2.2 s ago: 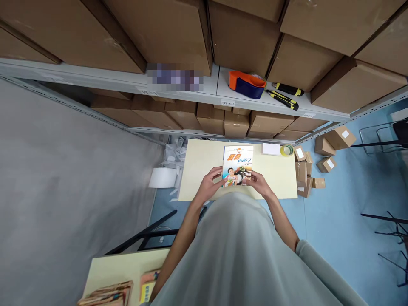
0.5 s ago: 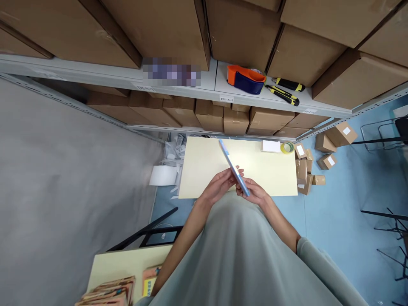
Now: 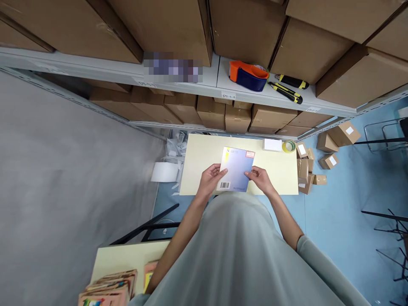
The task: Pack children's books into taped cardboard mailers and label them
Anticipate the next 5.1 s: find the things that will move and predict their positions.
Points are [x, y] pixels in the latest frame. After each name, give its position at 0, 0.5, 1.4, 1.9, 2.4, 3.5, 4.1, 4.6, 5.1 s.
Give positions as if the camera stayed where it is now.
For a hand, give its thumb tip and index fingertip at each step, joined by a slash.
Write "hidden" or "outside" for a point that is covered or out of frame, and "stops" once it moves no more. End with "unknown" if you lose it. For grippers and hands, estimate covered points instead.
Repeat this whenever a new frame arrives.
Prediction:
children's book with colorful cover: [235, 169] [234, 166] [237, 162] [244, 171] [255, 180] [261, 172] [249, 177] [251, 182] [253, 176]
left hand: [227, 169]/[224, 167] [226, 167]/[223, 166] [239, 175]/[238, 167] [233, 170]/[231, 169] [241, 178]/[242, 178] [259, 184]/[261, 175] [242, 182]/[239, 176] [240, 184]/[238, 183] [240, 177]/[242, 178]
right hand: [245, 172]/[248, 176] [243, 168]/[245, 169] [237, 170]/[232, 167] [255, 169]/[249, 167] [263, 178]/[260, 176] [255, 179]/[256, 181] [259, 177]/[256, 173] [261, 182]/[260, 180] [259, 177]/[255, 178]

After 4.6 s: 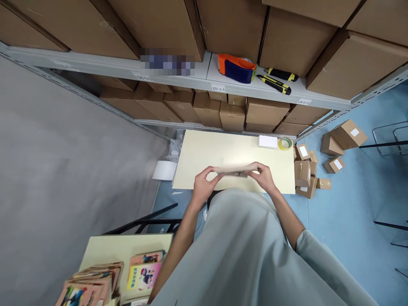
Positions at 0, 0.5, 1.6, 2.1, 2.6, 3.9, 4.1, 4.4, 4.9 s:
children's book with colorful cover: [235, 170] [237, 165] [192, 145] stops
translucent white wrapping sheet: [191, 169] [191, 169] [191, 169] [191, 169] [194, 170] [241, 170] [242, 172] [240, 173] [225, 171]
left hand: [223, 172]/[222, 172] [221, 164]/[227, 167] [183, 159]/[182, 153] [179, 158]/[180, 154] [176, 172]/[176, 174] [225, 171]/[225, 173] [231, 174]/[232, 174] [226, 177]/[228, 175] [220, 176]/[222, 175]
right hand: [245, 171]/[246, 170] [244, 167]/[242, 170] [198, 148]/[200, 145] [201, 150]/[203, 147] [219, 168]/[222, 171] [273, 169]/[276, 171] [274, 169]/[276, 171] [277, 170]/[277, 170] [231, 168]/[231, 169]

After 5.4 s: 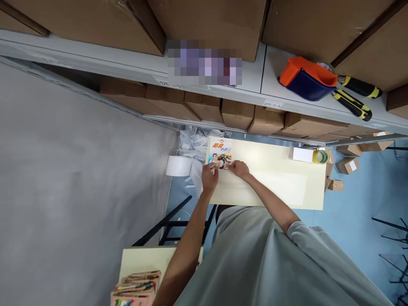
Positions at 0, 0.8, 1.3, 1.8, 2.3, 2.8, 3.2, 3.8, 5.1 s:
children's book with colorful cover: [221, 154] [246, 155] [293, 187] [292, 185] [291, 185] [293, 185] [300, 186] [296, 187] [296, 186]
left hand: [216, 169]/[215, 163] [237, 162]/[239, 158] [285, 190]/[283, 187] [282, 188]/[282, 186] [282, 189]/[281, 187] [282, 188]/[281, 187] [271, 185]/[270, 179] [243, 179]/[242, 175] [244, 178]/[240, 169]
right hand: [229, 166]/[232, 169] [243, 162]/[244, 159] [300, 192]/[298, 193] [300, 192]/[299, 190] [304, 187]/[301, 188] [300, 186]/[300, 189] [307, 186]/[306, 190] [302, 186]/[305, 193] [302, 184]/[303, 191]

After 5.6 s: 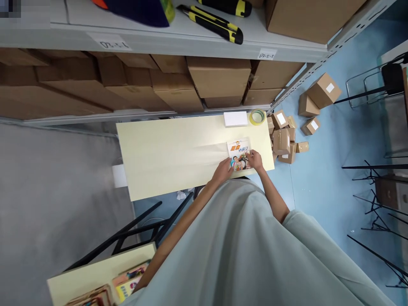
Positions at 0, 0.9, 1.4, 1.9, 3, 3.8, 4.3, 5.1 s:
children's book with colorful cover: [240, 155] [218, 159] [217, 159] [218, 159] [197, 166] [197, 164] [218, 159] [196, 167]
translucent white wrapping sheet: [185, 163] [178, 168] [178, 167] [176, 168] [158, 175] [164, 174] [169, 170] [161, 172]
left hand: [232, 167]/[232, 158] [210, 165]/[208, 161] [205, 164]/[206, 163] [203, 163]/[206, 163] [182, 171]/[187, 170] [181, 174]/[184, 169] [204, 171]/[204, 165] [178, 170]/[182, 170]
right hand: [246, 153]/[249, 157] [231, 157]/[231, 157] [224, 156]/[226, 158] [223, 156]/[226, 158] [180, 169]/[185, 168] [199, 167]/[202, 166] [215, 163]/[224, 162] [205, 163]/[206, 164]

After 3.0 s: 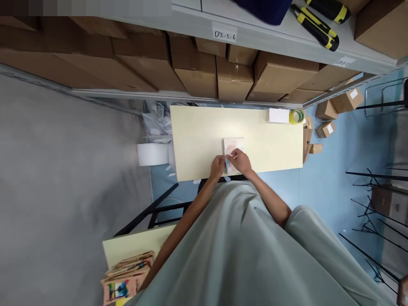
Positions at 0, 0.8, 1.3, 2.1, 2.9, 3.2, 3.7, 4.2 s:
children's book with colorful cover: [234, 155] [234, 155] [255, 153] [235, 156] [229, 154] [236, 157] [254, 154] [236, 157]
translucent white wrapping sheet: [204, 158] [207, 159] [216, 157] [208, 157] [203, 156] [209, 158] [217, 158] [209, 160]
left hand: [226, 157]/[227, 157] [223, 160]/[224, 156] [246, 160]/[244, 154] [227, 156]/[228, 156] [220, 156]/[218, 153] [227, 158]/[224, 154] [251, 161]/[248, 155] [225, 156]/[225, 155]
right hand: [229, 155]/[232, 155] [241, 156]/[243, 155] [262, 155]/[266, 154] [249, 153]/[249, 154] [234, 154]/[240, 157] [243, 155]/[249, 159] [260, 152]/[261, 154] [249, 157]/[248, 157]

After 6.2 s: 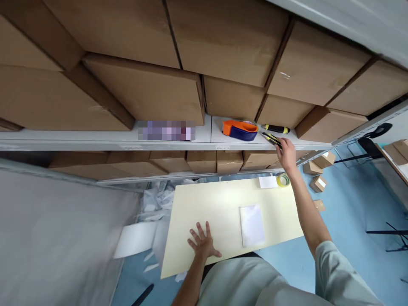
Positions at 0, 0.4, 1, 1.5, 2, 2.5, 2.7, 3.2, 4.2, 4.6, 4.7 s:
yellow and black utility knife: [273, 139] [244, 209] [245, 210] [245, 209] [245, 209] [242, 217] [238, 218] [239, 221] [244, 253] [245, 268] [243, 245]
left hand: [218, 257]/[205, 222] [219, 260]/[205, 224] [223, 257]/[206, 226] [228, 243]/[207, 224] [234, 222]/[234, 209] stops
right hand: [277, 146]/[275, 139] [248, 215]/[244, 208] [248, 217]/[248, 210] [249, 216]/[248, 208] [248, 215]/[247, 207] [242, 222]/[244, 214] [239, 224]/[240, 214] [242, 226]/[240, 218] [248, 260]/[245, 249] [248, 273]/[246, 262] [246, 252]/[245, 242]

